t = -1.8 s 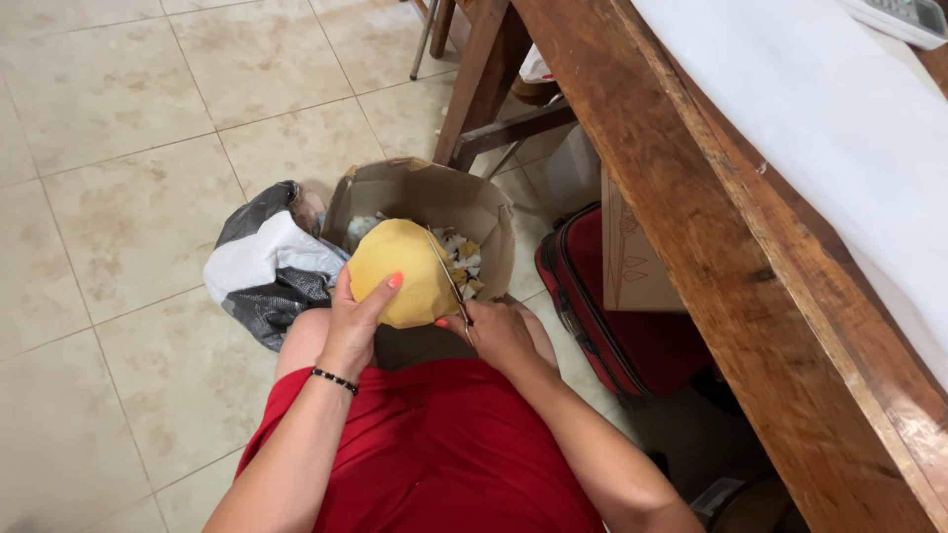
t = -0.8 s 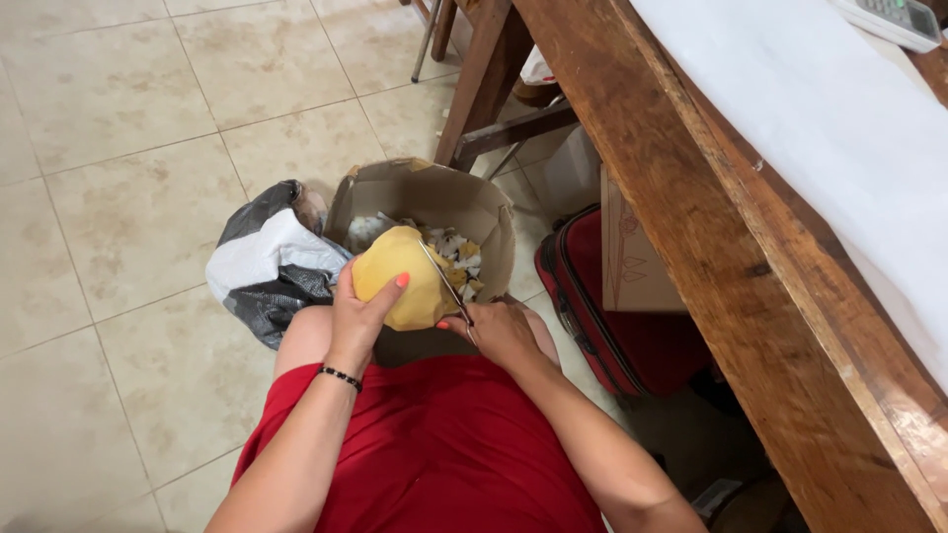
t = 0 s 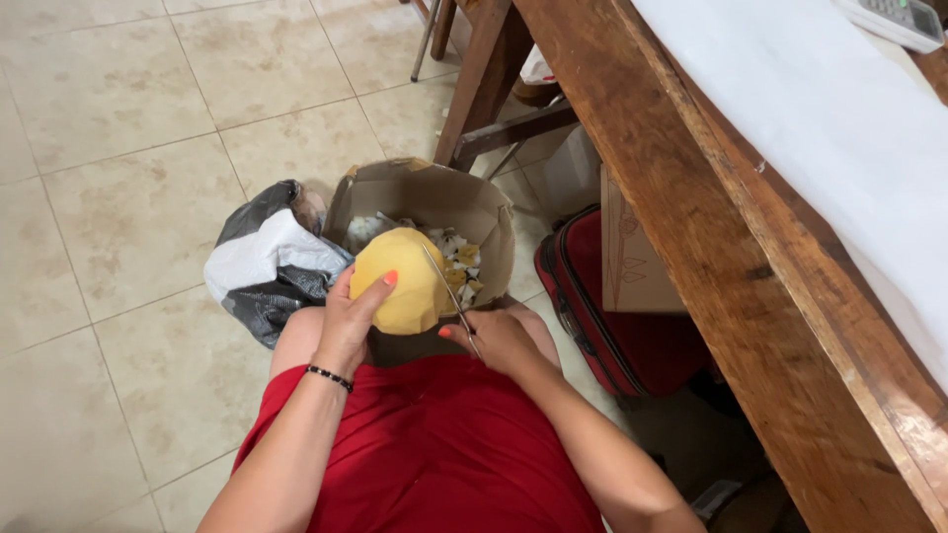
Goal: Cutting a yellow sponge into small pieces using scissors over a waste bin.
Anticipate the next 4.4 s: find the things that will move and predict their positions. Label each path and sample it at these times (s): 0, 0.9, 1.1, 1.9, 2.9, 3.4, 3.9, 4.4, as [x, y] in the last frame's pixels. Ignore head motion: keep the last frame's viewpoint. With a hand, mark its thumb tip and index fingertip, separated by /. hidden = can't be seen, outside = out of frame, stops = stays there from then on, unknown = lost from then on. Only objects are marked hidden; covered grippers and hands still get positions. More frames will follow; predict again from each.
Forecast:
yellow sponge: [401, 280] [402, 286] [403, 285] [408, 295] [410, 308] [422, 311] [393, 280] [398, 287]
metal scissors: [453, 299] [456, 309] [462, 302] [460, 315] [465, 319] [482, 310] [474, 309] [452, 310]
left hand: [399, 275]/[378, 258] [402, 276]/[381, 264] [402, 276]/[380, 261] [404, 286]/[389, 268] [402, 294]/[391, 272] [424, 313]/[401, 259] [394, 277]/[369, 258] [410, 282]/[384, 265]
right hand: [442, 328]/[468, 342] [437, 320]/[464, 351] [447, 323]/[472, 350] [441, 338]/[467, 362] [453, 344]/[479, 360] [453, 325]/[471, 294] [455, 335]/[481, 333] [435, 333]/[461, 343]

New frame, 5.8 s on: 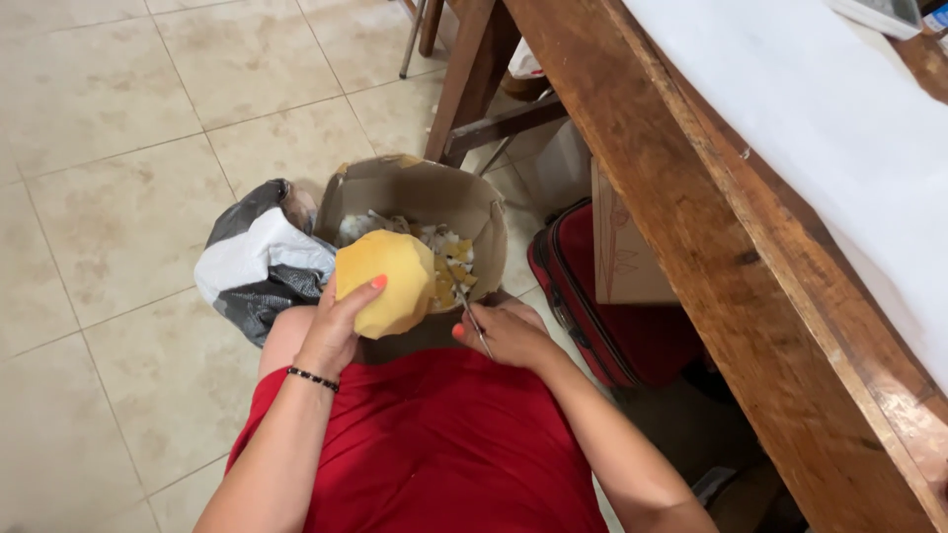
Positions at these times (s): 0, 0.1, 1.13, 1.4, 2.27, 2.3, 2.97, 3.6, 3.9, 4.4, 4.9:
yellow sponge: [385, 281] [392, 285] [396, 302] [391, 298] [399, 305] [398, 305] [395, 286] [402, 296] [402, 304] [389, 295] [395, 301]
metal scissors: [465, 302] [454, 302] [448, 307] [450, 304] [452, 296] [452, 293] [446, 290] [457, 294] [449, 304] [465, 293] [449, 317]
left hand: [387, 275]/[368, 259] [394, 279]/[375, 259] [399, 303]/[390, 275] [388, 291]/[380, 267] [402, 300]/[393, 277] [402, 298]/[393, 276] [416, 288]/[387, 263] [420, 301]/[392, 260] [415, 312]/[398, 273] [379, 278]/[368, 259] [390, 281]/[382, 263]
right hand: [455, 331]/[470, 333] [443, 332]/[458, 335] [428, 326]/[451, 343] [436, 329]/[459, 350] [449, 328]/[483, 325] [449, 326]/[483, 324] [437, 325]/[474, 324] [450, 337]/[482, 316] [450, 335]/[483, 328] [457, 336]/[479, 340] [438, 345]/[465, 346]

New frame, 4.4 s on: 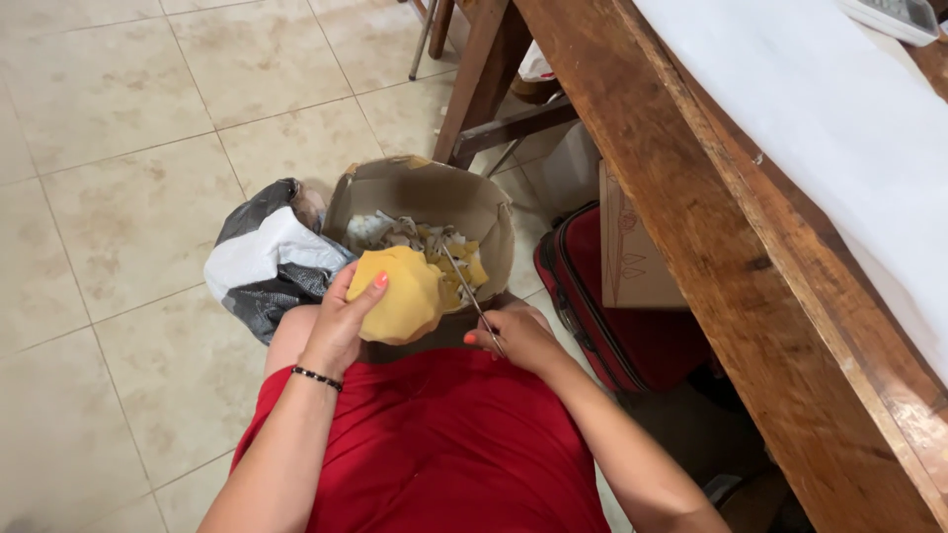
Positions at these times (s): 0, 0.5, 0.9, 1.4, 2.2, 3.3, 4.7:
yellow sponge: [396, 295] [402, 301] [395, 294] [412, 321] [421, 302] [405, 297] [392, 294]
metal scissors: [471, 295] [454, 318] [457, 308] [456, 309] [478, 288] [457, 326] [445, 317]
left hand: [386, 277]/[375, 259] [396, 281]/[389, 263] [380, 273]/[366, 256] [417, 305]/[408, 276] [416, 290]/[397, 257] [398, 292]/[380, 256] [383, 278]/[363, 264]
right hand: [463, 337]/[484, 342] [443, 346]/[470, 347] [447, 349]/[464, 357] [449, 355]/[482, 337] [438, 294]/[447, 321] [440, 347]/[466, 348] [430, 343]/[445, 362]

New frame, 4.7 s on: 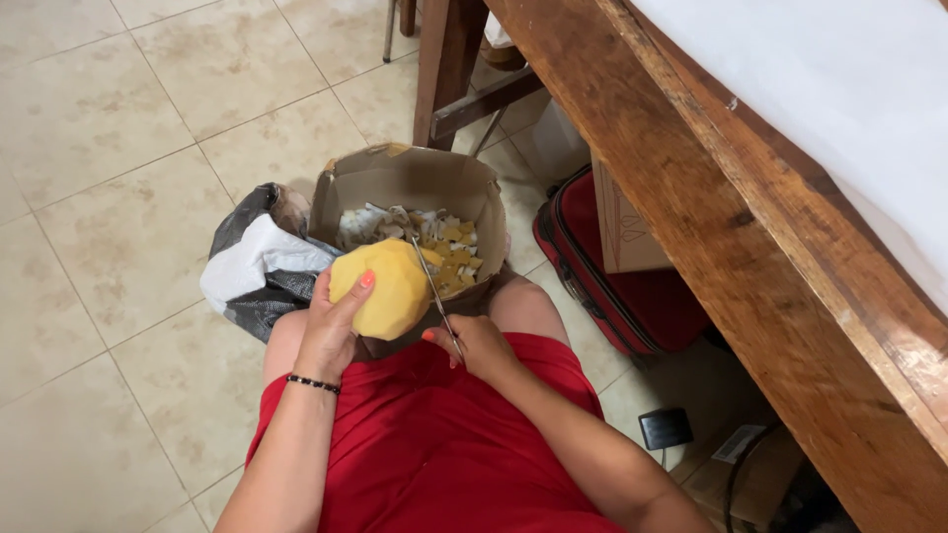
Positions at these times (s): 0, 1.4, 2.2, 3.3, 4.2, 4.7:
yellow sponge: [382, 289] [379, 292] [381, 291] [392, 310] [409, 303] [388, 276]
metal scissors: [440, 305] [449, 296] [449, 290] [438, 303] [447, 283] [441, 310]
left hand: [369, 275]/[349, 262] [374, 274]/[346, 258] [381, 278]/[346, 256] [399, 289]/[377, 268] [432, 339]/[397, 258] [414, 320]/[356, 245]
right hand: [428, 333]/[447, 349] [443, 343]/[477, 323] [445, 330]/[476, 322] [430, 333]/[466, 325] [418, 298]/[440, 319] [427, 341]/[452, 340]

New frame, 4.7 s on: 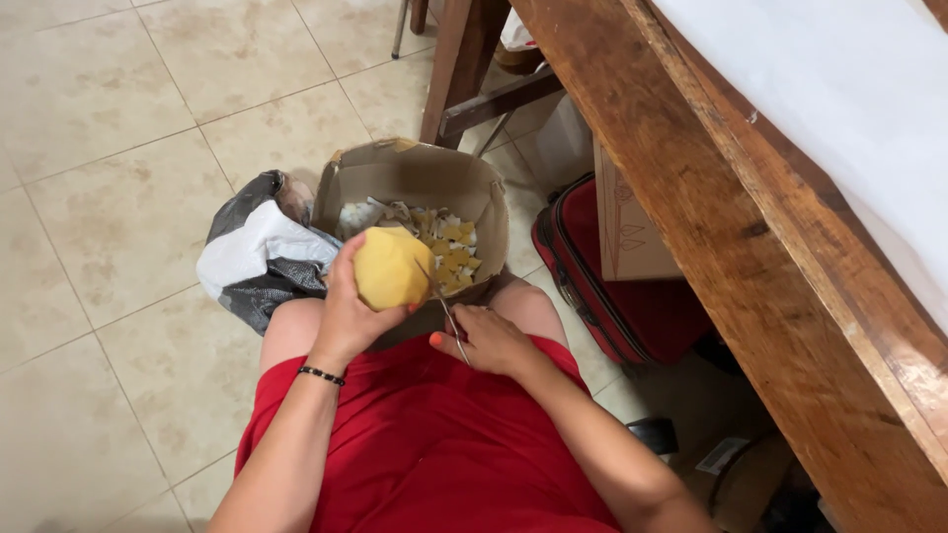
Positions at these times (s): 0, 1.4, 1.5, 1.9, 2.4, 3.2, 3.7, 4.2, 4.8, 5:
yellow sponge: [393, 268] [395, 266] [390, 264] [399, 274] [392, 265] [391, 271] [390, 279] [385, 275] [392, 296] [391, 294]
metal scissors: [444, 305] [453, 285] [456, 284] [453, 294] [453, 290] [446, 289] [449, 296] stops
left hand: [416, 313]/[362, 236] [405, 315]/[346, 232] [395, 305]/[349, 233] [392, 319]/[370, 238] [377, 279]/[365, 245] [390, 279]/[363, 241] [377, 277]/[361, 245] [370, 271]/[352, 245] [373, 282]/[370, 255] [380, 283]/[374, 255]
right hand: [429, 335]/[453, 336] [439, 311]/[465, 324] [440, 314]/[463, 328] [438, 324]/[459, 328] [433, 316]/[455, 338] [431, 311]/[459, 324] [437, 335]/[467, 326] [435, 326]/[456, 340] [446, 346]/[477, 337] [442, 341]/[476, 335]

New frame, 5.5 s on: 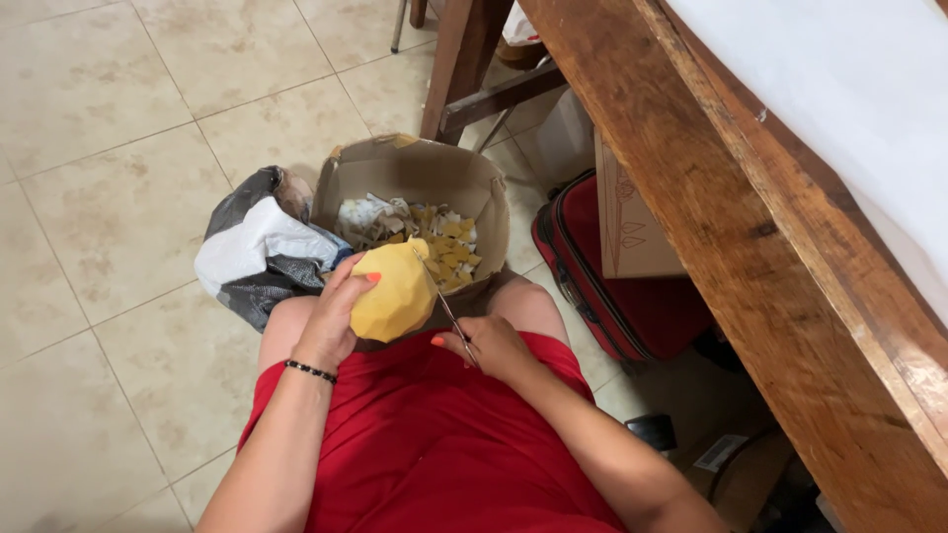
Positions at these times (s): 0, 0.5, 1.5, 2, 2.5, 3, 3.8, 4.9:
yellow sponge: [393, 292] [397, 297] [399, 291] [389, 287] [395, 297] [396, 299] [393, 274] [380, 267]
metal scissors: [446, 308] [452, 299] [448, 288] [463, 288] [447, 291] [446, 310] [452, 298] [450, 298]
left hand: [376, 277]/[374, 253] [387, 282]/[376, 255] [405, 285]/[385, 256] [381, 279]/[366, 241] [382, 291]/[377, 249] [380, 289]/[373, 256] [419, 312]/[368, 231] [390, 287]/[352, 248]
right hand: [435, 341]/[459, 353] [438, 323]/[466, 339] [438, 322]/[475, 321] [451, 324]/[468, 335] [439, 333]/[473, 324] [437, 341]/[469, 338] [439, 334]/[469, 333] [439, 337]/[454, 348]

